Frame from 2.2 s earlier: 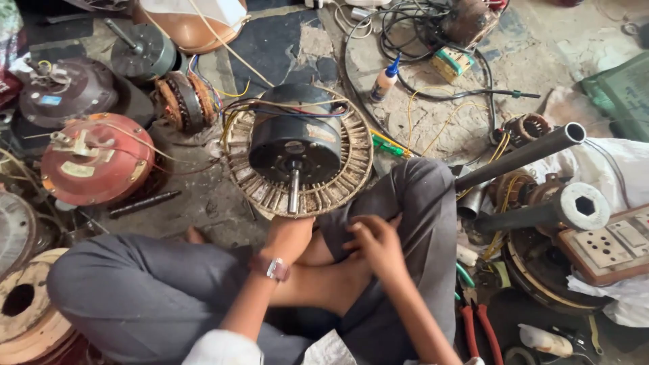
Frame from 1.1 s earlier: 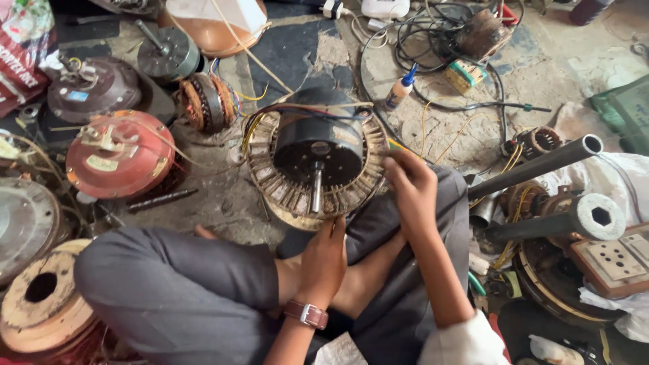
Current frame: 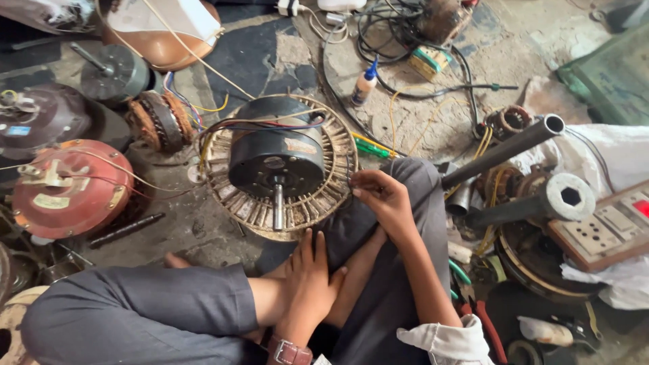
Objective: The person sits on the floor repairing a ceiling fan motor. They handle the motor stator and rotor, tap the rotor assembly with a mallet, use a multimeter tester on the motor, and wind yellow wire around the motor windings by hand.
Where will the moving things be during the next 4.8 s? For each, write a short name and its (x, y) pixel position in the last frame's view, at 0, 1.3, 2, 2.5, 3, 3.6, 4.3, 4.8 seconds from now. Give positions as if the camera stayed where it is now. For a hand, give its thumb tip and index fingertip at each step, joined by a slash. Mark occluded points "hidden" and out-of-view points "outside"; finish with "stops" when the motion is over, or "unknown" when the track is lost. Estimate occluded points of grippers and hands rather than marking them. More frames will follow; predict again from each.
thin black wire: (351, 178) (367, 175) (352, 194) (328, 267) (224, 115) (281, 78) (211, 174) (211, 174)
left hand: (345, 266)/(317, 230) (338, 258)/(314, 228) (340, 257)/(316, 226) (318, 273)/(297, 245) (243, 141)/(247, 131) (275, 87)/(283, 83) (174, 198)/(178, 194) (161, 200)/(167, 195)
right hand: (356, 194)/(356, 177) (359, 203)/(359, 191) (350, 201)/(351, 195) (351, 257)/(350, 253) (239, 87)/(240, 74) (303, 61)/(299, 52) (313, 74)/(301, 74) (321, 97)/(308, 73)

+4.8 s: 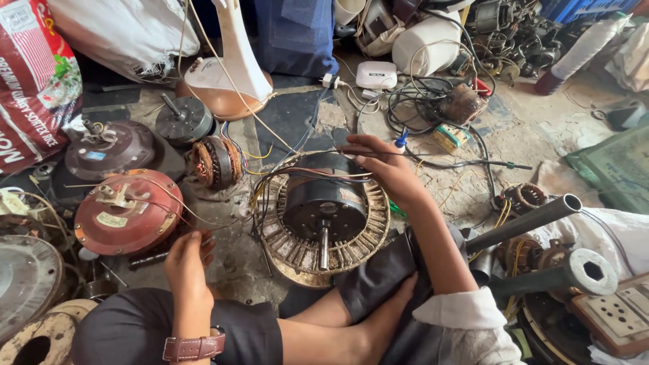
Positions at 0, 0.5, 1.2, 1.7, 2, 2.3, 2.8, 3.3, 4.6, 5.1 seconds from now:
yellow test lead with plug: (504, 213) (504, 213) (504, 213) (504, 213) (504, 213) (504, 213) (504, 213) (456, 208) (413, 280) (410, 271)
left hand: (195, 237)/(200, 233) (193, 239)/(198, 235) (344, 159)/(348, 149) (358, 220)/(361, 172) (326, 313)/(332, 285) outside (344, 349)/(346, 358) (365, 328)/(362, 314) (341, 236)/(368, 229) unknown
right hand: (358, 161)/(348, 140) (392, 193)/(382, 177) (424, 216)/(417, 206) (412, 300)/(413, 287) (419, 313)/(415, 302) (489, 325)/(492, 319) (421, 225)/(450, 212) (442, 206)/(430, 206) (503, 198)/(506, 189) outside

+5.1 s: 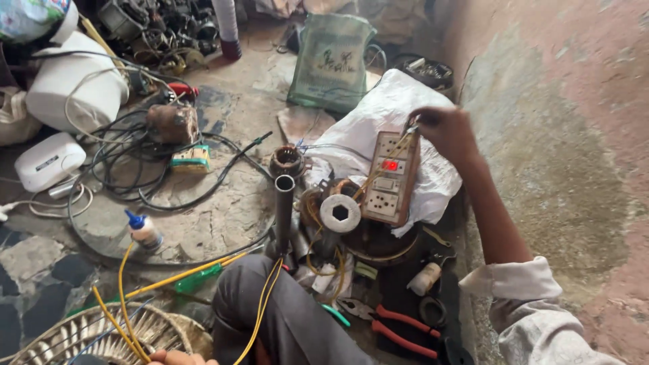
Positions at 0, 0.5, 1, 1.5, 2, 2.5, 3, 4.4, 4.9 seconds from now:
yellow test lead with plug: (264, 299) (262, 304) (263, 307) (285, 331) (291, 272) (288, 280) (271, 280) (270, 275) (270, 274)
right hand: (414, 125)/(410, 115) (384, 144)/(384, 139) (400, 139)/(401, 132) (310, 309)/(306, 281) (252, 311)/(245, 312) (211, 286)/(211, 282) (203, 296)/(202, 291) stops

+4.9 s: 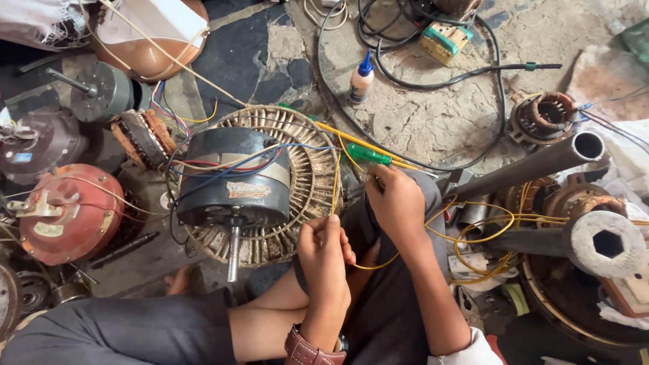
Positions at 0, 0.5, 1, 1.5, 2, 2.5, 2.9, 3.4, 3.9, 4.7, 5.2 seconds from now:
yellow test lead with plug: (436, 218) (460, 225) (443, 218) (462, 232) (476, 233) (479, 224) (479, 222) (481, 231) (464, 228) (462, 264) (478, 260)
left hand: (333, 217)/(334, 224) (320, 226)/(319, 234) unknown
right hand: (370, 178)/(370, 171) (365, 186)/(369, 184) (372, 179)/(372, 172) (387, 265)/(392, 261) (406, 264)/(411, 247) (413, 228)/(412, 220) (410, 228)/(411, 219) (405, 232)/(408, 223) (403, 256)/(408, 251) outside unknown

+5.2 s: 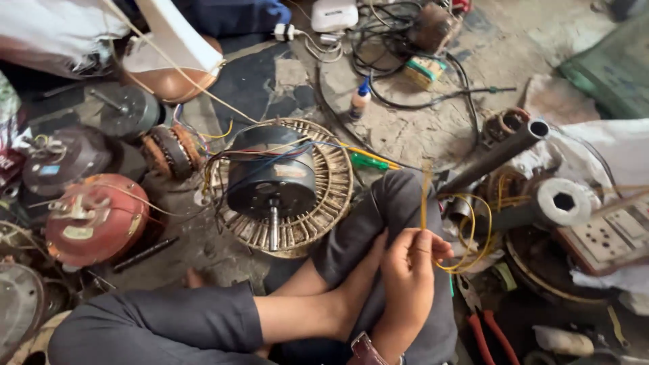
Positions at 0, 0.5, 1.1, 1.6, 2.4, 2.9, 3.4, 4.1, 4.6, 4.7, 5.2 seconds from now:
black fan motor with steel shaft: (271, 172) (271, 172) (271, 172) (261, 182) (280, 174) (282, 168) (286, 176) (283, 177) (284, 176) (280, 175) (273, 171)
yellow test lead with plug: (472, 238) (453, 194) (489, 245) stops
short wide steel pipe: hidden hidden (467, 216) (467, 216) (457, 205) (467, 204) (455, 184) (322, 245) (352, 319) (351, 318) (340, 284)
left hand: (426, 231)/(441, 242) (412, 258)/(390, 233) (253, 243)/(279, 236) (276, 238)/(272, 242) (303, 216)/(299, 230) (299, 200)/(266, 140) (263, 168)/(259, 156) (259, 237)/(281, 236) (311, 236)/(308, 237) (310, 224)/(311, 233) (300, 235)/(303, 241)

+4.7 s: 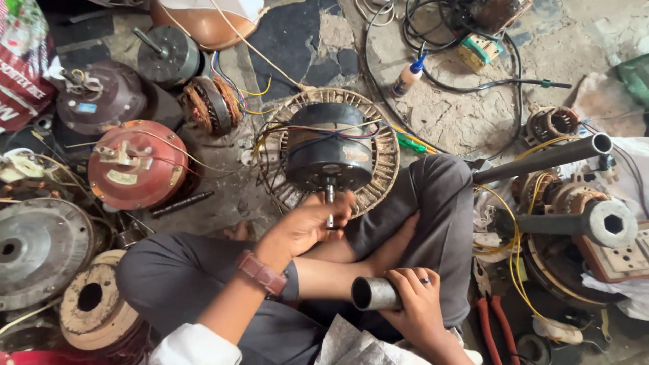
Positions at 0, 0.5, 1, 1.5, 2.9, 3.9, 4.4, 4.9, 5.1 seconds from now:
short wide steel pipe: (385, 293) (387, 266) (327, 271) (360, 363) (450, 227) (416, 247) (403, 238) (425, 158) (412, 270)
left hand: (347, 199)/(346, 207) (338, 208)/(337, 213) (287, 216)/(312, 225) (342, 198)/(357, 193) (337, 186)/(352, 189) (338, 196)/(349, 200) (363, 186)/(343, 192) (277, 234)/(295, 236) (303, 208)/(325, 204)
right hand: (381, 303)/(389, 272) (384, 279)/(391, 243) (374, 235)/(343, 217) (404, 338)/(373, 319) (408, 235)/(418, 214) (398, 257)/(424, 234) (379, 249)/(401, 222) (419, 171)/(430, 140) (412, 267)/(417, 234)

